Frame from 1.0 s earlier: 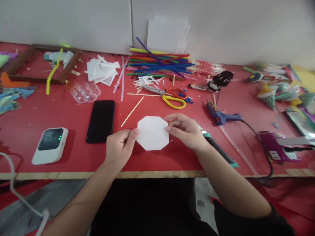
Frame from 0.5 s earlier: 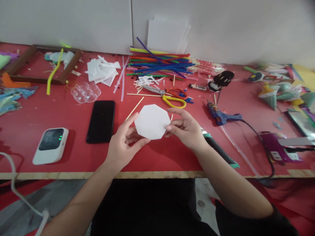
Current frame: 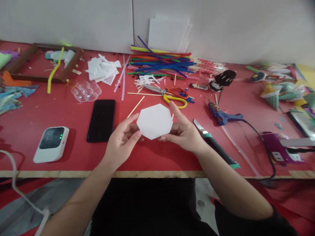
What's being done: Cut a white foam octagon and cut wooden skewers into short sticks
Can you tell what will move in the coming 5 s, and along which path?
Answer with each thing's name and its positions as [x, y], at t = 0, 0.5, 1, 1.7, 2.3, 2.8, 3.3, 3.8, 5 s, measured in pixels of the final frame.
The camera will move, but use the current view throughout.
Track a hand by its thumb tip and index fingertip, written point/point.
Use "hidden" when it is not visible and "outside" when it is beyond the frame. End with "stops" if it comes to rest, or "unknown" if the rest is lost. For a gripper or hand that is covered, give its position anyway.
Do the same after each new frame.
white foam octagon: [155, 122] [153, 124] [153, 125] [160, 132] [158, 129] [150, 126] [156, 139] [154, 139] [152, 139]
green and black utility knife: [217, 144] [217, 144] [217, 144] [217, 144] [217, 144] [217, 144] [213, 139] [194, 147] [185, 154]
left hand: [142, 131]/[139, 114] [138, 130]/[137, 115] [141, 136]/[139, 113] [146, 148]/[138, 120] [145, 144]/[137, 121] [145, 137]/[138, 111] [145, 140]/[147, 121] [157, 153]/[163, 135] [169, 157]/[163, 136]
right hand: [161, 139]/[167, 102] [161, 143]/[164, 105] [166, 136]/[162, 109] [175, 147]/[166, 112] [174, 140]/[172, 113] [166, 137]/[165, 119] [204, 136]/[204, 126] [183, 138]/[175, 128] [175, 143]/[163, 133]

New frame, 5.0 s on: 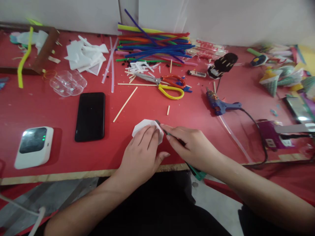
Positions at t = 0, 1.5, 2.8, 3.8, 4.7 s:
white foam octagon: [148, 134] [148, 133] [147, 134] [145, 129] [141, 127]
green and black utility knife: [182, 148] [180, 148] [199, 174] [264, 91] [264, 91]
thin white foam offcut: hidden hidden [160, 127] [167, 132] hidden
left hand: [165, 151]/[159, 131] [153, 141]/[158, 129] [156, 146]/[159, 131] [146, 143]/[129, 118] [151, 141]/[128, 120]
right hand: [172, 137]/[159, 127] [168, 135]/[167, 144] [181, 155]/[168, 142] [166, 131]/[165, 129] [164, 68]/[160, 69]

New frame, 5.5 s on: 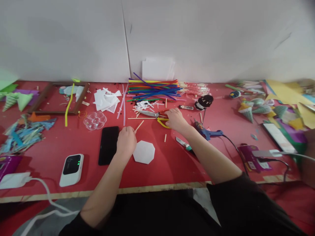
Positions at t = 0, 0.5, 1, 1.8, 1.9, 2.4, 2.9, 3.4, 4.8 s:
yellow and red handled scissors: [159, 116] [174, 122] [188, 133] [185, 137] stops
long wooden skewer: [137, 130] [142, 156] [144, 154] [140, 141] [145, 149] [152, 158] [153, 161] [152, 159] [169, 143]
short wooden stick: [165, 138] [165, 138] [165, 138] [162, 140] [159, 137] [155, 143] [157, 145] [155, 144] [157, 158]
left hand: [133, 131]/[135, 133] [146, 146]/[147, 152] [146, 144]/[147, 141] [146, 132]/[147, 132] [151, 138]/[152, 139] [155, 151]/[154, 150] [157, 151]/[157, 150] [158, 149]/[153, 139] [161, 156]/[154, 155]
right hand: [167, 122]/[165, 117] [184, 127]/[180, 120] [198, 139]/[195, 133] [162, 139]/[163, 142] [161, 137]/[159, 139] [155, 144]/[155, 140] [156, 144]/[156, 140] [154, 145]/[152, 141] [162, 150]/[159, 157]

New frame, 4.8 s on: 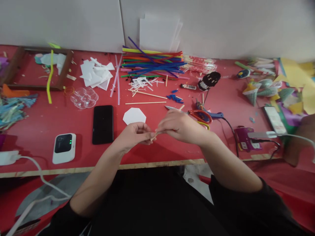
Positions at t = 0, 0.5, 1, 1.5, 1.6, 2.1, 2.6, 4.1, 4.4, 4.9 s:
yellow and red handled scissors: [190, 115] [190, 115] [190, 115] [190, 115] [190, 115] [190, 115] [190, 115] [183, 146] stops
long wooden skewer: [168, 122] [152, 113] [151, 115] [151, 112] [150, 112] [155, 119] [154, 117] [155, 120] [157, 122] [157, 123]
short wooden stick: [154, 137] [153, 129] [152, 131] [153, 131] [152, 131] [154, 136] [155, 136] [151, 137] stops
left hand: [159, 135]/[152, 134] [155, 127]/[153, 128] [153, 130]/[152, 130] [157, 130]/[155, 131] [158, 130]/[155, 131] [160, 131]/[156, 135] [159, 132]/[157, 135] [157, 136]/[153, 138] stops
right hand: [160, 129]/[157, 136] [153, 137]/[148, 123] [153, 137]/[147, 127] [155, 134]/[148, 126] [155, 135]/[148, 127] [157, 127]/[158, 116] [167, 120]/[169, 114] [180, 154]/[193, 156] [181, 157]/[194, 157] [181, 154]/[194, 154]

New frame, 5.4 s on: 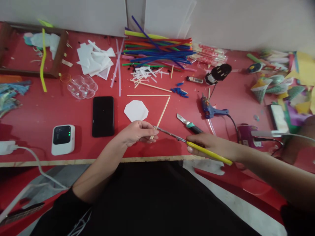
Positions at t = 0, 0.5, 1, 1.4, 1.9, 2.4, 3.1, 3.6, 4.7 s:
yellow and red handled scissors: [188, 142] [187, 144] [186, 144] [199, 119] [189, 115] [190, 113] [201, 112] [195, 119] [184, 145]
long wooden skewer: [161, 117] [161, 117] [161, 117] [133, 71] [157, 73] [159, 90] stops
long wooden skewer: [149, 96] [149, 96] [149, 96] [149, 96] [149, 96] [149, 96] [160, 89] [168, 98] [152, 130]
short wooden stick: [153, 134] [153, 134] [153, 134] [137, 101] hidden hidden hidden [143, 91] [143, 91]
left hand: [161, 132]/[154, 133] [160, 133]/[156, 133] [160, 133]/[155, 134] [138, 99]/[138, 98] [141, 81]/[143, 82] [143, 88]/[147, 85] [146, 90]/[148, 94] [152, 107]/[157, 108] [154, 123]/[156, 127]
right hand: [184, 150]/[197, 151] [183, 151]/[197, 152] [182, 151]/[195, 151] [190, 123]/[205, 126] [190, 118]/[191, 115] [193, 118]/[191, 113] [195, 121]/[196, 117] [190, 126]/[191, 127] [176, 155]/[184, 156]

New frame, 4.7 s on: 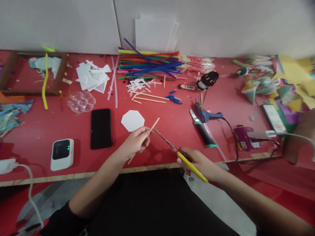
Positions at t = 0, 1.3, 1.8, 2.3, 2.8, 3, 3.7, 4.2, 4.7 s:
yellow and red handled scissors: [178, 152] [178, 152] [176, 148] [178, 148] [182, 148] [178, 143] [184, 149] [185, 145] [184, 150]
long wooden skewer: [144, 140] [148, 137] [147, 133] [150, 136] [151, 137] [149, 129] [151, 137] [153, 129] [150, 137]
left hand: [150, 131]/[152, 136] [153, 132]/[155, 137] [151, 130]/[153, 133] [154, 131]/[151, 141] [155, 135]/[154, 146] [151, 130]/[153, 131] [155, 137]/[146, 147] [155, 132]/[157, 133] [153, 136]/[148, 147]
right hand: [173, 162]/[182, 162] [173, 160]/[184, 162] [170, 152]/[182, 158] [175, 150]/[185, 155] [181, 152]/[187, 155] [176, 147]/[183, 150] [186, 153]/[190, 155] [187, 149]/[192, 152] [187, 152]/[190, 155]

